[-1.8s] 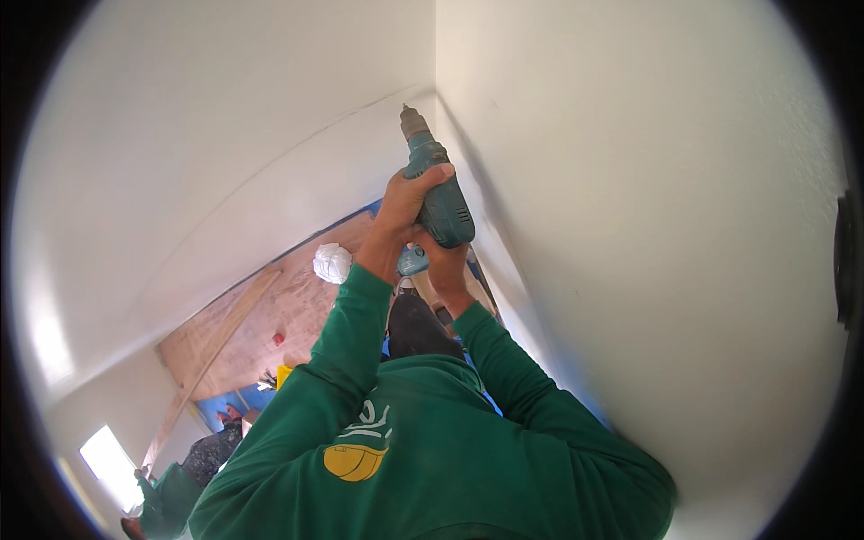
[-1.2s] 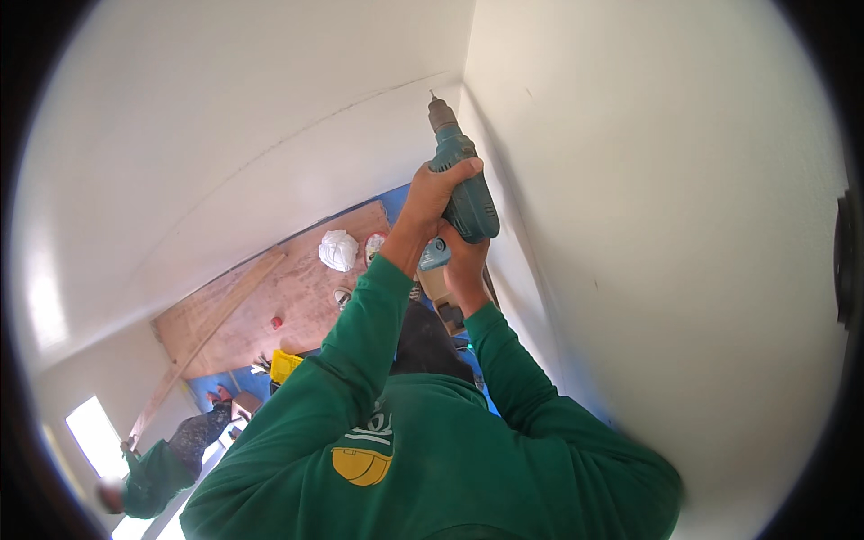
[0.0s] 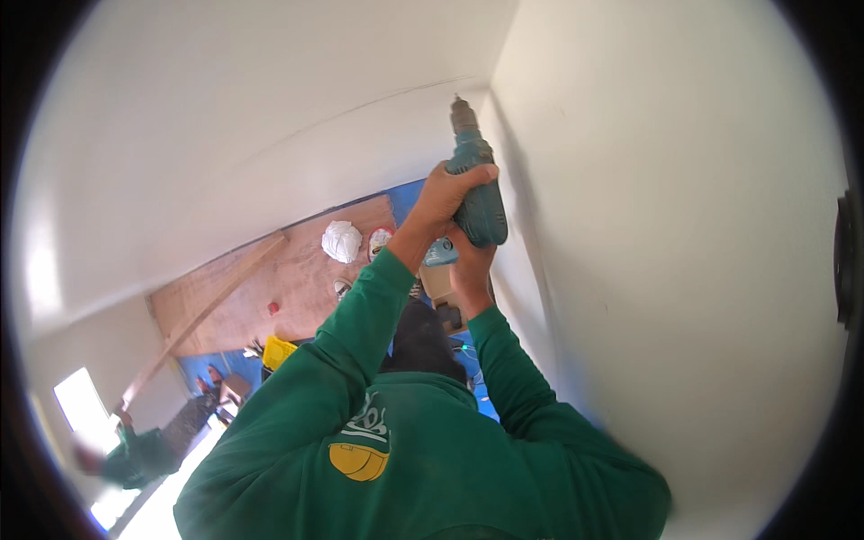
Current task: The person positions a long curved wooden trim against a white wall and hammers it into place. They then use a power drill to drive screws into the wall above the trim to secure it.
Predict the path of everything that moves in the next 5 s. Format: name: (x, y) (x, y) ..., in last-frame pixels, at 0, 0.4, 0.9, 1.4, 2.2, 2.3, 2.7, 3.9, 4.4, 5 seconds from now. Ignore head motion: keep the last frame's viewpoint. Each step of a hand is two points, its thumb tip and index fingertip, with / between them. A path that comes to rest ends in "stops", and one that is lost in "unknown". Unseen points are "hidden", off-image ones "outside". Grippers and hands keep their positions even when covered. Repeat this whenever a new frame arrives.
teal power drill: (475, 178) (472, 226) (310, 234) (313, 231) (315, 228) (314, 229) (313, 230) (319, 231) stops
left hand: (493, 169)/(487, 169) (488, 223)/(459, 215) (318, 225)/(323, 223) (315, 226)/(321, 222) (320, 221)/(324, 222) (320, 222)/(325, 223) (317, 223)/(322, 221) (320, 224)/(324, 225) stops
right hand: (448, 224)/(458, 209) (446, 277)/(460, 251) (310, 284)/(320, 263) (305, 279)/(315, 260) (304, 275)/(316, 256) (303, 275)/(315, 255) (303, 276)/(316, 253) (306, 282)/(322, 258) stops

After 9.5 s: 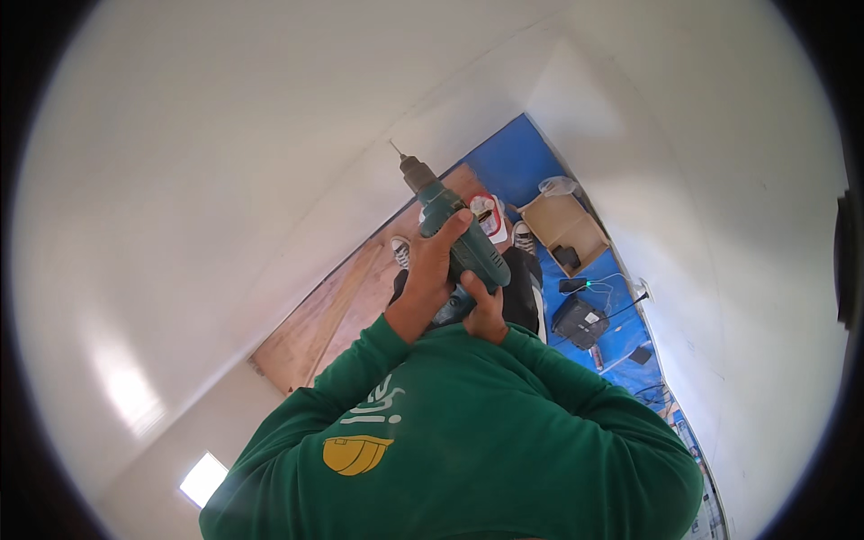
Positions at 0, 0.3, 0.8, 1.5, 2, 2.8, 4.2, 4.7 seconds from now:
teal power drill: (454, 224) (451, 226) (447, 230) (490, 259) (544, 257) (418, 308) (402, 357) (400, 362)
left hand: (463, 214)/(462, 214) (459, 213)/(457, 213) (456, 218)/(455, 218) (502, 253)/(492, 245) (567, 263)/(540, 238) (386, 324)/(398, 285) (355, 386)/(384, 358) (355, 391)/(382, 359)
right hand: (463, 274)/(468, 250) (461, 277)/(461, 252) (455, 286)/(456, 259) (497, 317)/(489, 288) (557, 315)/(543, 276) (478, 349)/(454, 299) (472, 366)/(464, 341) (472, 366)/(461, 345)

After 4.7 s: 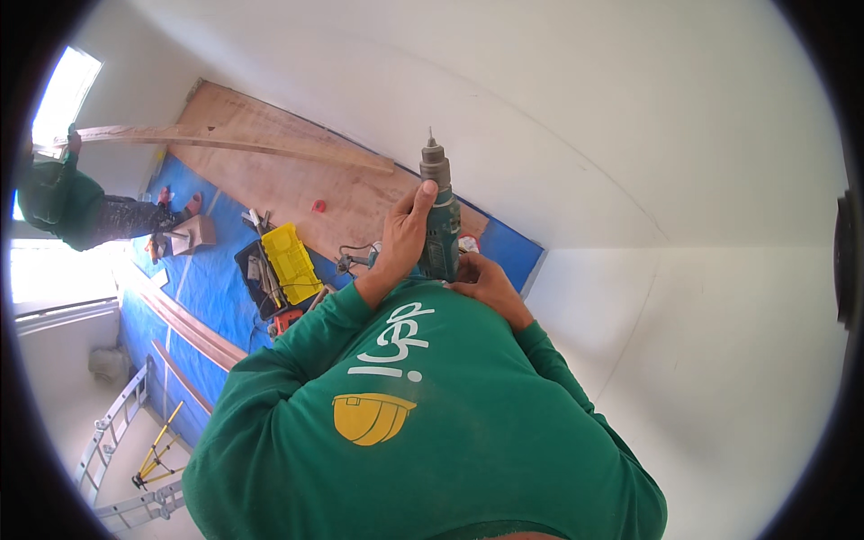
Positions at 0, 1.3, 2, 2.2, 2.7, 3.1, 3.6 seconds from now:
teal power drill: (439, 220) (406, 209) (320, 230) (312, 234) (307, 231) (311, 221) (363, 212)
left hand: (426, 183)/(444, 202) (373, 167)/(410, 182) (293, 184)/(302, 167) (289, 184)/(296, 170) (275, 185)/(298, 160) (287, 173)/(310, 156) (326, 119)/(397, 135)
right hand: (448, 288)/(453, 270) (435, 280)/(439, 267) (465, 233)/(465, 224) (463, 241)/(463, 234) (424, 250)/(427, 238) (449, 268)/(448, 257) (487, 284)/(487, 283)

